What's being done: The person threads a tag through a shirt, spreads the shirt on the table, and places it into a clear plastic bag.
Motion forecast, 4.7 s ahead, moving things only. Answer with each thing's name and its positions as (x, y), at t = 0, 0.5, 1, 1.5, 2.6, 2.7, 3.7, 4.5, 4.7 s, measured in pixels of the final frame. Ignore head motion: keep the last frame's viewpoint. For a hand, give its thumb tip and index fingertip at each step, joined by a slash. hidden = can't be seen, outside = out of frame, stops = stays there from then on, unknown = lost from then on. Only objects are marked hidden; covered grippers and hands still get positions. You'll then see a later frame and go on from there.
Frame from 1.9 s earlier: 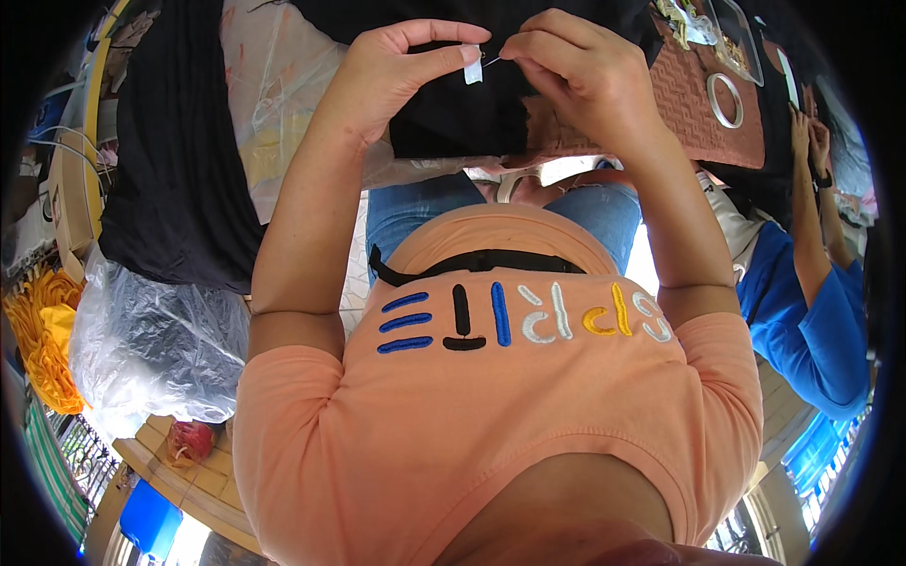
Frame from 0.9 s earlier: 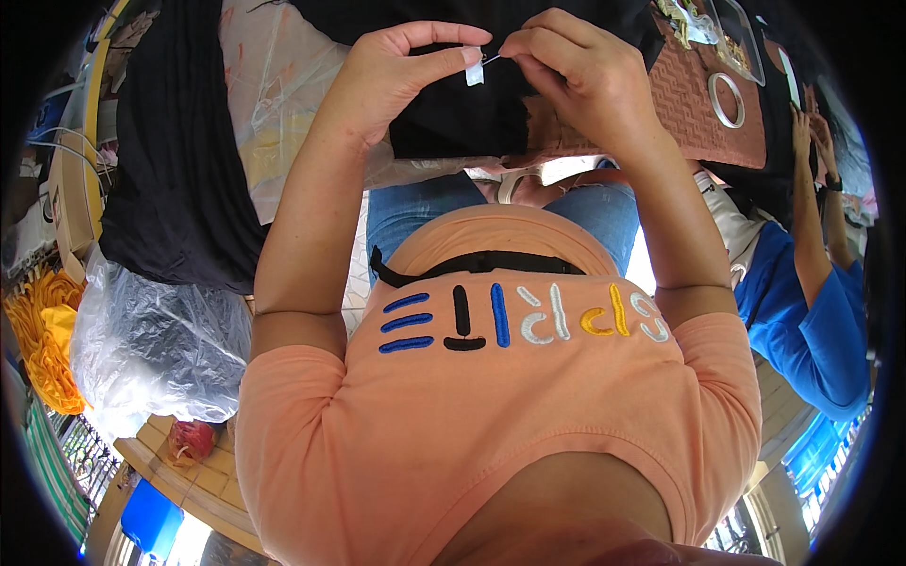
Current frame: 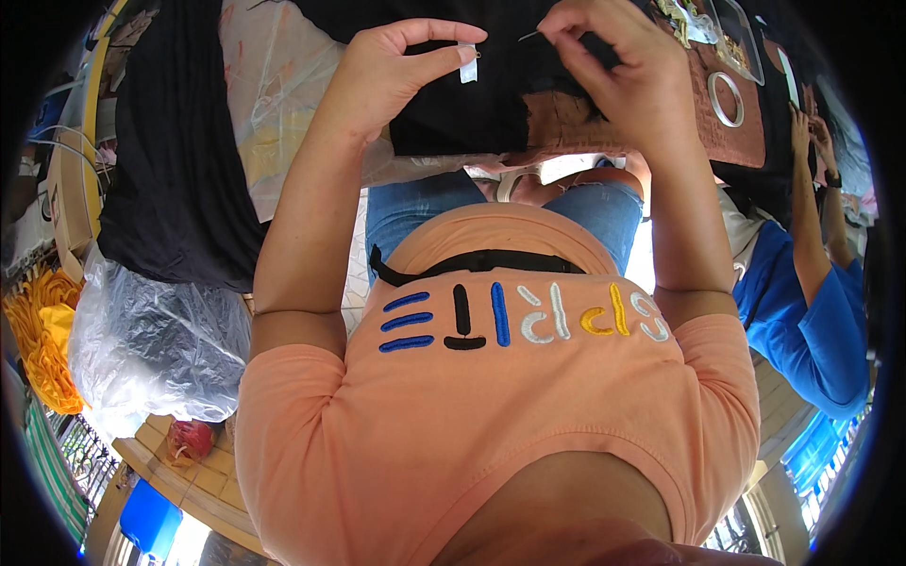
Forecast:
black shirt: (493, 74) (496, 72) (495, 71) (495, 70) (511, 65) (507, 64) (507, 59) (499, 73) (498, 73)
small white tag: (469, 64) (472, 65) (469, 66) (468, 66) (492, 58) (486, 57) (484, 38) (481, 50) (480, 50)
sewing needle with thread: (531, 35) (547, 13) (550, 118) (545, 170) (528, 206) hidden hidden (507, 51) (506, 52)
left hand: (471, 57)/(478, 41) (475, 58)/(482, 43) (471, 64)/(476, 44) (468, 64)/(475, 44) (492, 54)/(495, 37) (491, 52)/(496, 36) (488, 40)/(494, 27) (476, 51)/(485, 39) (474, 51)/(483, 38)
right hand: (566, 31)/(566, 24) (583, 10)/outside (580, 123)/(582, 109) (566, 204)/(573, 197) (553, 279)/(531, 253) (552, 291)/(534, 267) (560, 194)/(555, 179) (547, 67)/(536, 51) (546, 67)/(532, 50)

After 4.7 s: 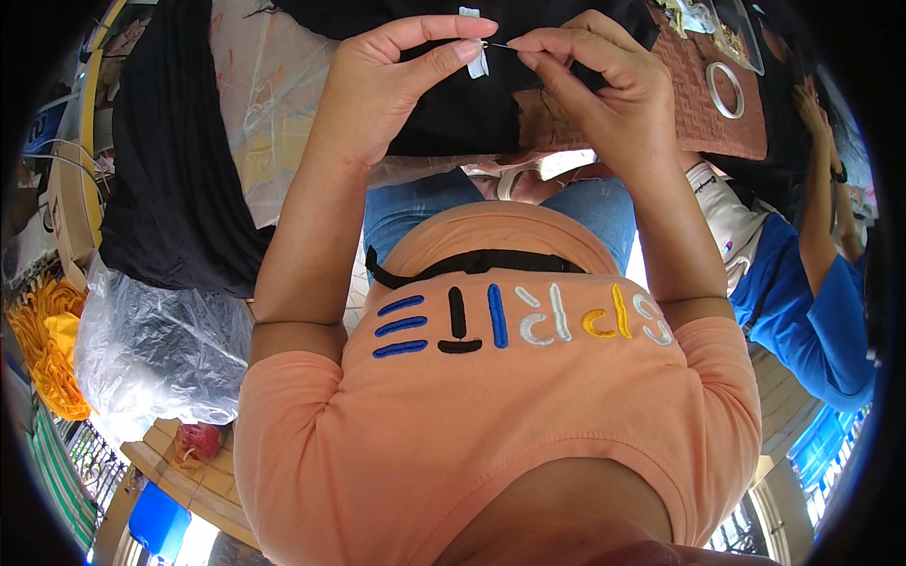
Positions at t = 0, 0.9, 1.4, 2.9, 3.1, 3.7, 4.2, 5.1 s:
black shirt: (493, 68) (493, 75) (489, 84) hidden (493, 58) (497, 66) (511, 55) (508, 56)
small white tag: (474, 45) (474, 57) (472, 59) hidden (476, 26) (483, 37) (484, 41) (479, 47)
sewing needle with thread: (500, 45) (497, 59) (488, 59) (494, 19) (492, 18) (482, 16) hidden hidden
left hand: (467, 46)/(477, 33) (477, 61)/(484, 42) (471, 63)/(479, 41) unknown
right hand: (541, 60)/(526, 43) (530, 62)/(519, 50) (498, 69)/(501, 54) (531, 59)/(523, 21) (523, 63)/(514, 19) (506, 4)/outside outside outside

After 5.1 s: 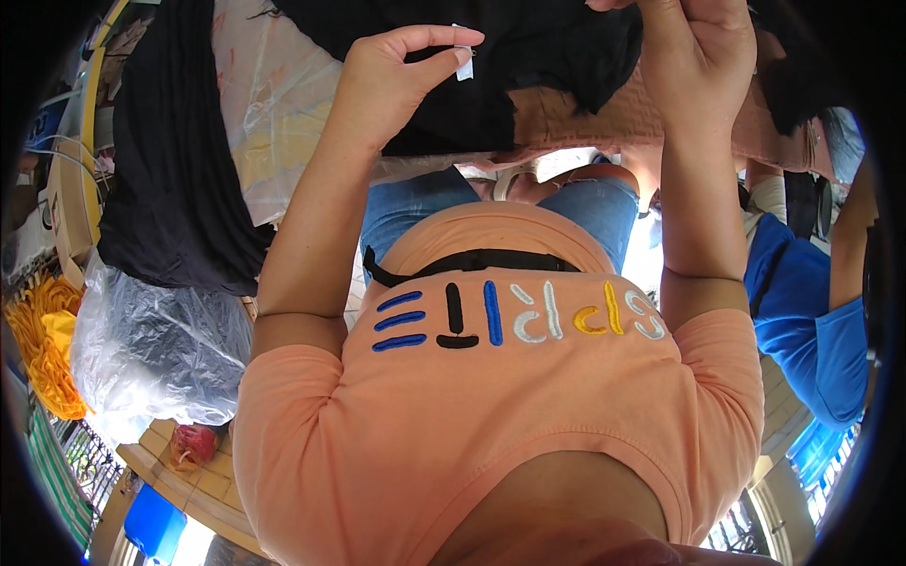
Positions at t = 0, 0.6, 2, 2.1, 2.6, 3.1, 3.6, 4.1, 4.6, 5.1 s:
sewing needle with thread: hidden hidden hidden hidden hidden hidden (495, 54) (515, 45) (533, 169) (467, 234)
right hand: outside outside (624, 84)/(636, 53) (604, 100)/(604, 74) (542, 157)/(532, 153) (540, 91)/(527, 77) (539, 68)/(521, 48) (543, 55)/(542, 47) (525, 166)/(526, 151) (468, 220)/(490, 222)

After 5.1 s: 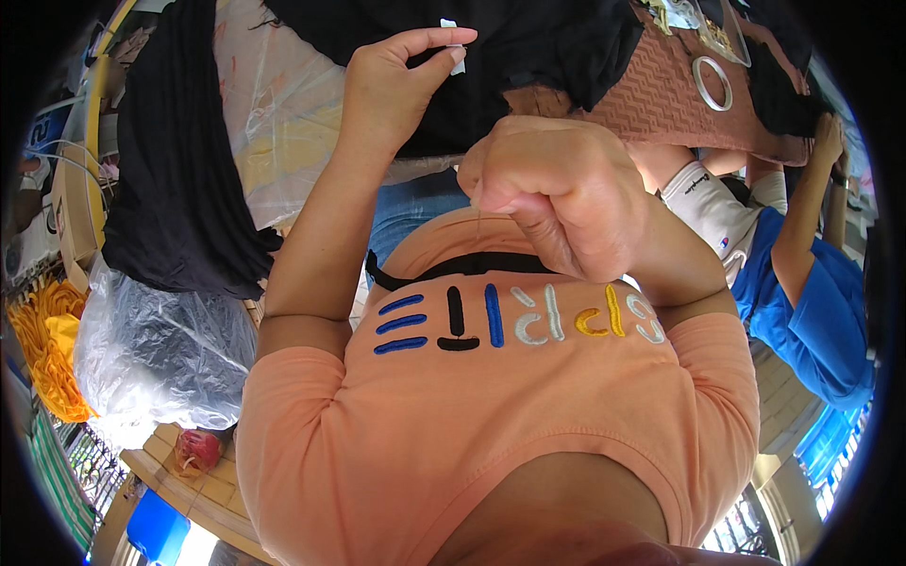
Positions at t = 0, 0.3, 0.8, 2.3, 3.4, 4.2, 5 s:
black shirt: (483, 61) (484, 60) (481, 63) (483, 74) outside (481, 25) (487, 44)
small white tag: (454, 50) (459, 48) (457, 46) (475, 43) outside (450, 10) (452, 20)
sewing needle with thread: (478, 215) (491, 123) (501, 40) (482, 49) outside hidden hidden
left hand: (460, 54)/(466, 37) (463, 55)/(470, 36) (462, 58)/(470, 32) (472, 69)/(480, 36) (469, 10)/outside (458, 32)/outside (456, 29)/(457, 2)
right hand: (479, 200)/(500, 203) (484, 199)/(488, 195) (513, 65)/(503, 37) (490, 57)/(500, 34) outside (534, 5)/outside (531, 20)/(509, 8)

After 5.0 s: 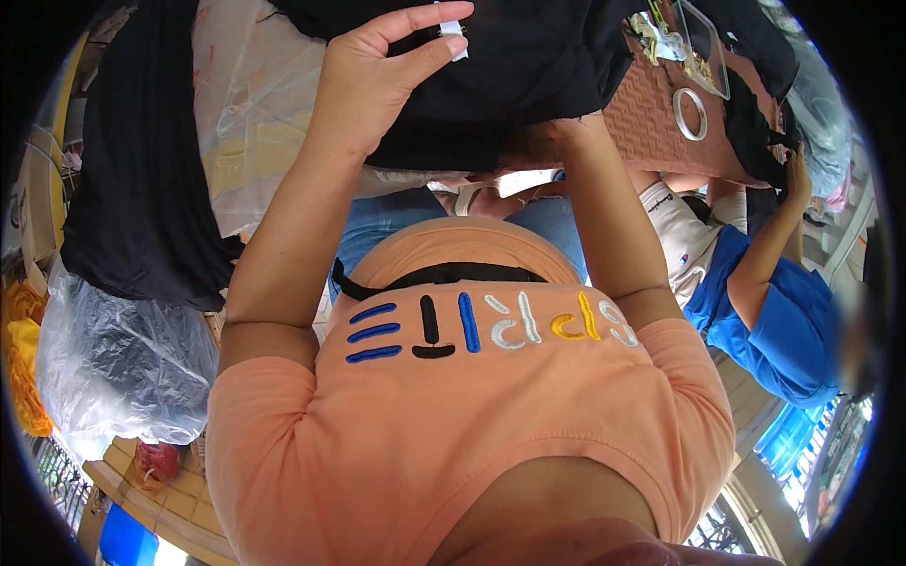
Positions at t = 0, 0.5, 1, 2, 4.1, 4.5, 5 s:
black shirt: (478, 59) (480, 58) (491, 60) (470, 23) (494, 62) (508, 63) (519, 53)
sewing needle with thread: hidden hidden hidden hidden (630, 101) (661, 60) (598, 76)
left hand: (457, 43)/(460, 14) (461, 46)/(462, 15) (471, 53)/(471, 8) (497, 89)/(517, 58) (483, 70)/(483, 56) (491, 79)/(492, 64) (507, 94)/(510, 78)
right hand: (523, 39)/(500, 24) (523, 35)/(503, 20) (523, 32)/(505, 16) (533, 59)/(534, 30) (627, 90)/(625, 84) (674, 78)/(664, 67) (660, 77)/(655, 71)

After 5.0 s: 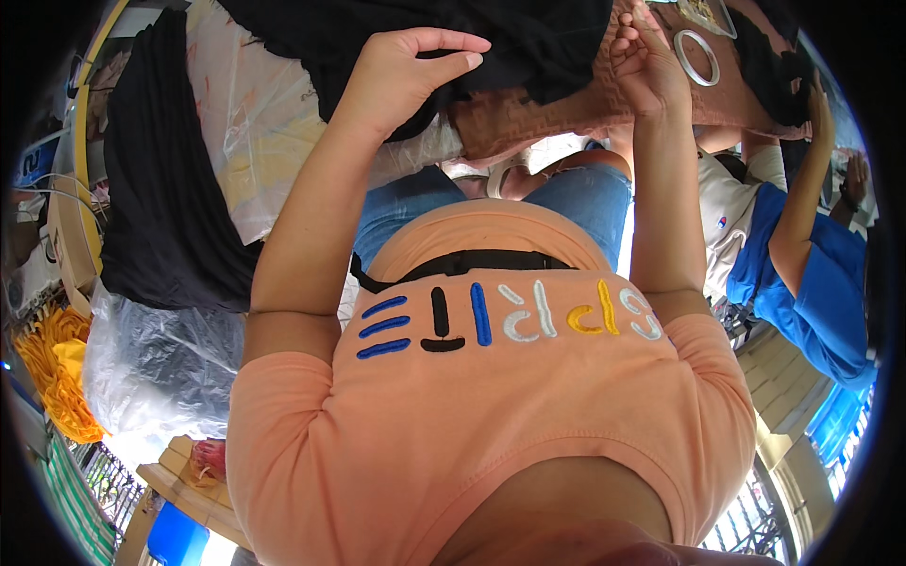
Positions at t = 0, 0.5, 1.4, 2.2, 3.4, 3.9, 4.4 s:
black shirt: (474, 23) (453, 32) (456, 30) (458, 31) outside outside outside
sewing needle with thread: (565, 26) (489, 74) (489, 72) (489, 76) (508, 48) (519, 41) (526, 52)
left hand: (472, 66)/(475, 49) (468, 76)/(473, 54) (472, 73)/(476, 53) (475, 75)/(478, 55) (505, 46)/(507, 25) (517, 51)/(518, 24) (524, 57)/(523, 27)
right hand: (643, 17)/(636, 11) (504, 91)/(493, 80) (501, 88)/(490, 76) (492, 85)/(490, 80) (520, 67)/(513, 59) (534, 60)/(528, 51) (541, 51)/(536, 37)

